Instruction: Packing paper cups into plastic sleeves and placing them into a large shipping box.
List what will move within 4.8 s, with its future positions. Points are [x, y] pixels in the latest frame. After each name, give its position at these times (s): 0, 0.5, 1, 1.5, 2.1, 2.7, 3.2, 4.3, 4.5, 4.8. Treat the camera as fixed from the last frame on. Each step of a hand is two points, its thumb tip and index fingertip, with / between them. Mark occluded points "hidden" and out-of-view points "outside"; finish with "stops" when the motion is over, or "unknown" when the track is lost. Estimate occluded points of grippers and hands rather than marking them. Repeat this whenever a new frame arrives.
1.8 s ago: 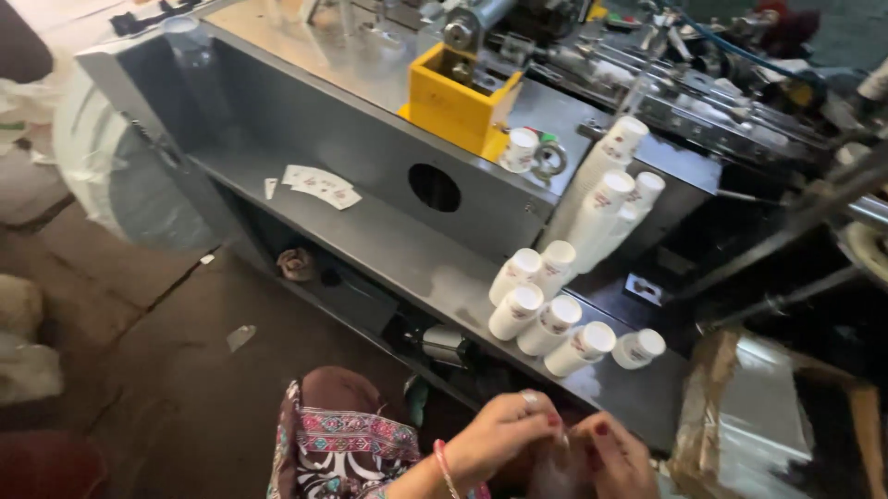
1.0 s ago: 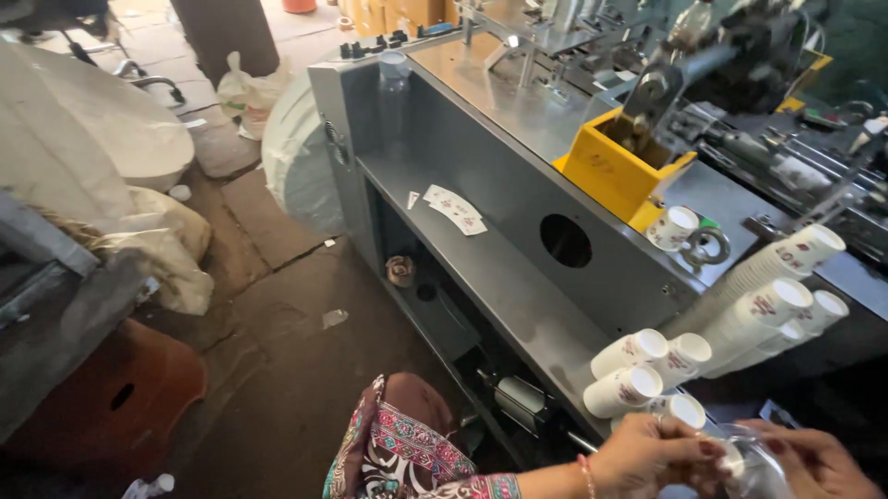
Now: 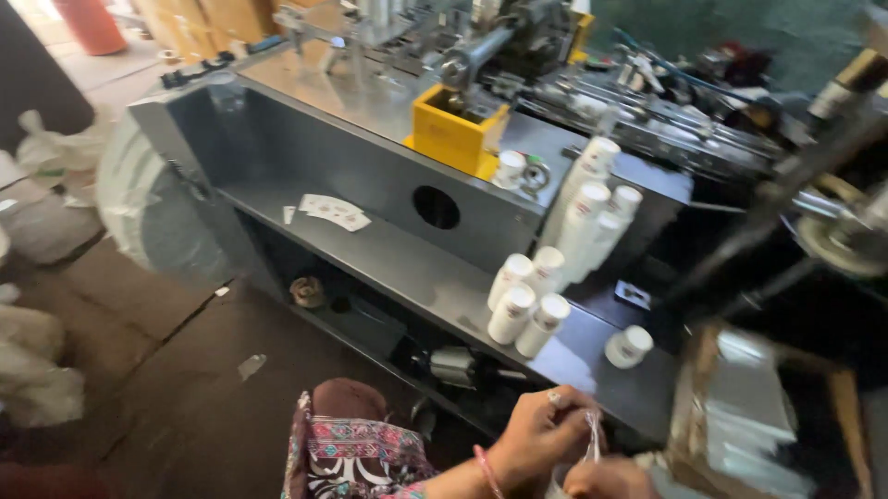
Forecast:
clear plastic sleeve: [577, 460] outside hidden hidden hidden hidden hidden hidden hidden hidden
short stack of paper cups: [559, 485] outside hidden hidden hidden hidden hidden hidden hidden hidden
left hand: [593, 426]/[599, 415] outside outside outside outside/[479, 495] outside outside outside outside outside
right hand: [614, 461]/[606, 458] outside outside outside outside outside outside outside outside outside

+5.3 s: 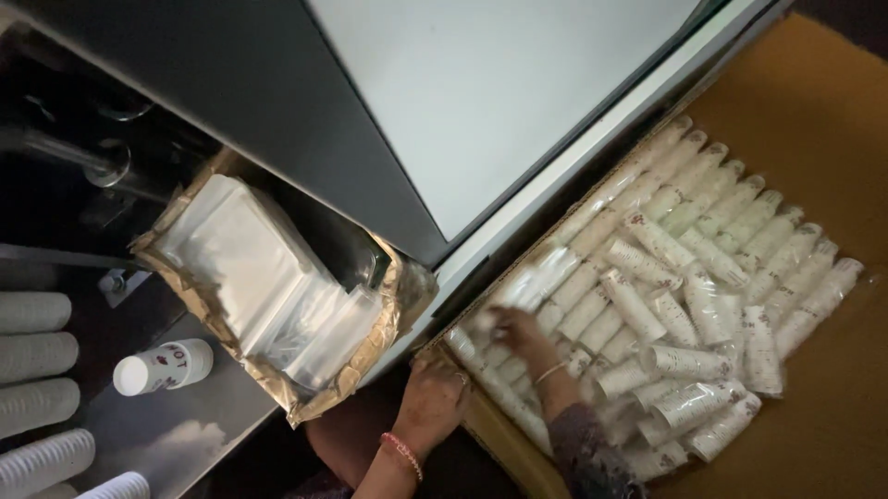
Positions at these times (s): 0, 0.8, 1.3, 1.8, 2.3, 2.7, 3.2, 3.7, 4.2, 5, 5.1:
sleeved pack of paper cups: [518, 291] [504, 285] [491, 306] stops
sleeved pack of paper cups: [552, 272] [549, 272] [536, 277] [491, 400] [519, 315] [498, 335] stops
sleeved pack of paper cups: [633, 305] [633, 305] [633, 305] [633, 305] [633, 305] [619, 303] [520, 416] [515, 361] stops
right hand: [495, 306]/[491, 304] [491, 289]/[499, 294] [535, 302]/[537, 265] [488, 370]/[479, 375] [491, 328]/[515, 330] [586, 299]/[598, 296] [506, 390]/[509, 391] [503, 351]/[523, 357] [545, 365]/[557, 370] [572, 365]/[572, 344] [604, 368]/[612, 371]

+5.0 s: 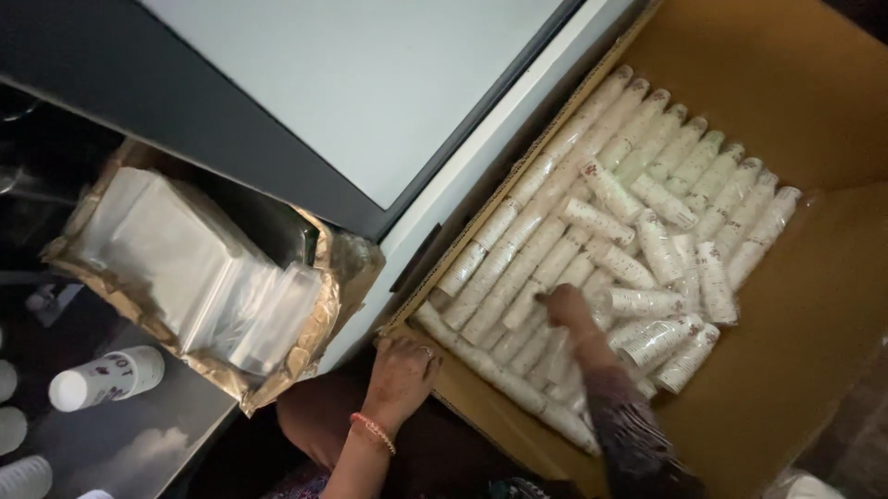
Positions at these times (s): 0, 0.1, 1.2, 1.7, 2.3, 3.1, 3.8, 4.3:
sleeved pack of paper cups: [620, 263] [620, 263] [620, 263] [620, 263] [620, 263] [620, 263] [505, 379] [518, 351]
sleeved pack of paper cups: [647, 302] [647, 302] [647, 302] [647, 302] [496, 355] [499, 332] stops
right hand: [551, 318]/[550, 298] [582, 317]/[590, 319] [551, 348]/[556, 339] [567, 341]/[570, 340] [529, 359]/[526, 332] [561, 279]/[561, 271] [552, 349]/[533, 326] [531, 320]/[520, 303]

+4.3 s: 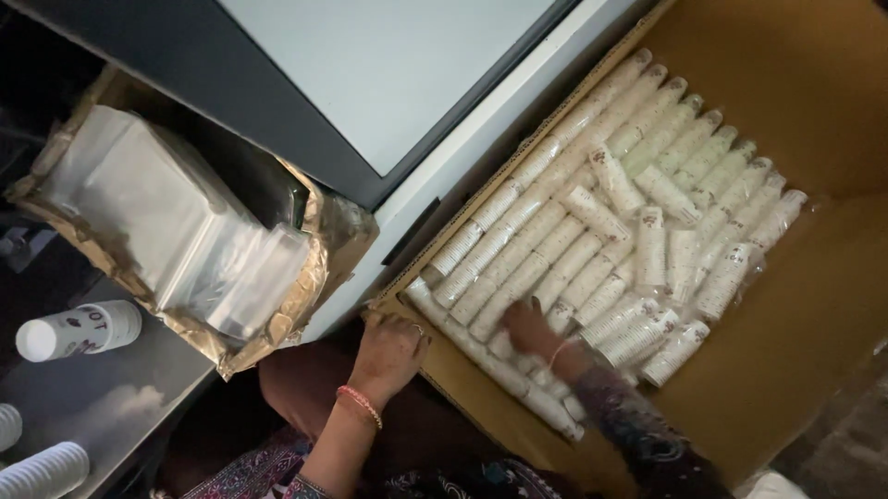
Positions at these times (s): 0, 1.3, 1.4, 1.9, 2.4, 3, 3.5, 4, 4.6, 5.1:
sleeved pack of paper cups: [595, 213] [516, 358] [512, 363] [530, 353] hidden hidden hidden hidden hidden hidden
sleeved pack of paper cups: [619, 320] [619, 320] [619, 320] [619, 320] [612, 325] [623, 302] stops
left hand: [425, 338]/[415, 345] [423, 334]/[415, 338] [422, 334]/[414, 340] [421, 336]/[413, 338] [415, 335]/[405, 339] [413, 338]/[403, 342] [416, 339]/[408, 340] [416, 326]/[406, 329] [425, 331]/[416, 332] [427, 339]/[417, 340]
right hand: [520, 306]/[510, 288] [522, 355]/[508, 349] [521, 353]/[506, 341] [545, 345]/[530, 324] [563, 329]/[591, 316] [540, 353]/[535, 350] [542, 366]/[541, 362] [569, 340]/[571, 337] [556, 353]/[568, 360] [597, 340]/[601, 335]

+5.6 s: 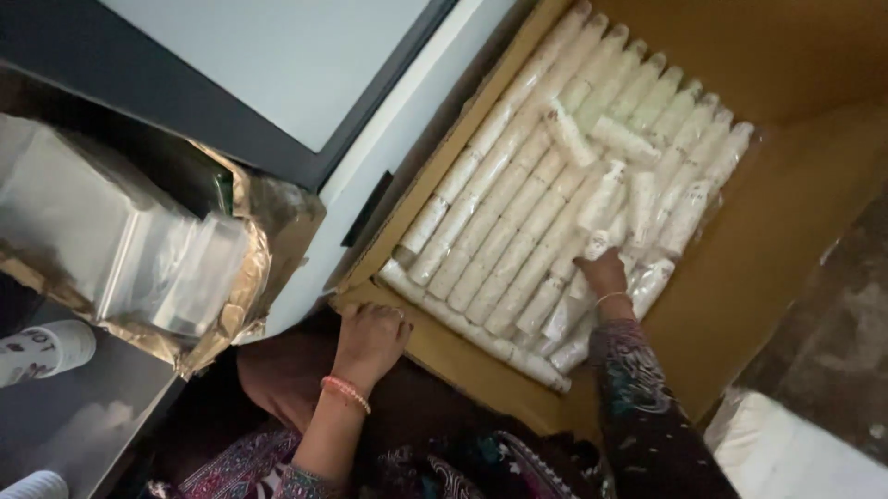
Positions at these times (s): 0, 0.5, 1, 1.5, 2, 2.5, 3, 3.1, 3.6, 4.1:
sleeved pack of paper cups: [592, 256] [530, 383] [520, 357] [526, 323] hidden hidden hidden hidden hidden hidden
sleeved pack of paper cups: [649, 287] [649, 287] [649, 287] [649, 287] [631, 281] [573, 343] [574, 350] [584, 342] [596, 335] hidden
right hand: [576, 256]/[623, 252] [512, 354]/[514, 364] [515, 326]/[521, 333] [525, 296]/[553, 292] [614, 279]/[634, 285] [566, 319]/[563, 325] [572, 328]/[573, 328] [569, 338]/[571, 335] [567, 366]/[570, 360] [602, 224]/[616, 229]

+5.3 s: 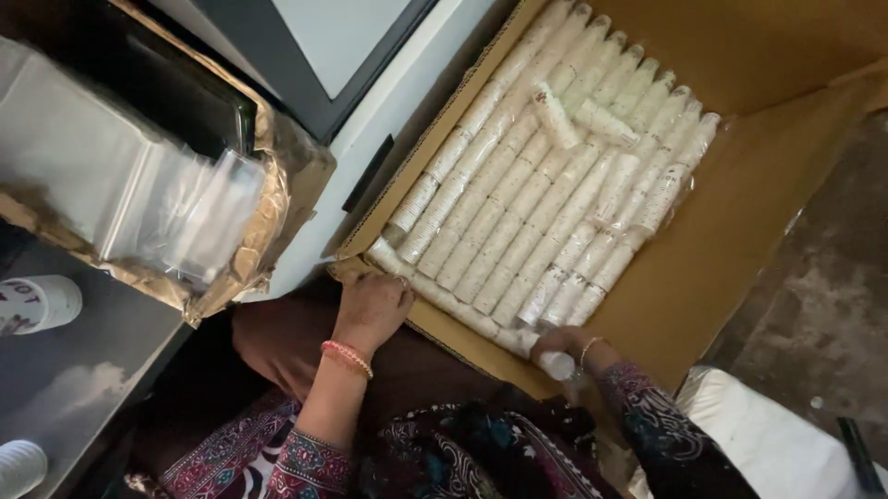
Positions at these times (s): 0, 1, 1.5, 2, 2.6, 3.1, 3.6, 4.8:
sleeved pack of paper cups: [556, 363] [545, 312] stops
sleeved pack of paper cups: [616, 189] [616, 189] [632, 189] [598, 194] [569, 255] [550, 360] [550, 332] [556, 330]
sleeved pack of paper cups: [660, 200] [660, 200] [660, 200] [660, 200] [660, 200] [660, 200] [660, 200] [695, 193]
right hand: [534, 358]/[535, 342] [529, 303]/[547, 308] [606, 216]/[600, 211] [594, 226]/[583, 201] [566, 279]/[574, 250] [535, 336]/[541, 338] [547, 307]/[565, 306] [625, 240]/[628, 246]

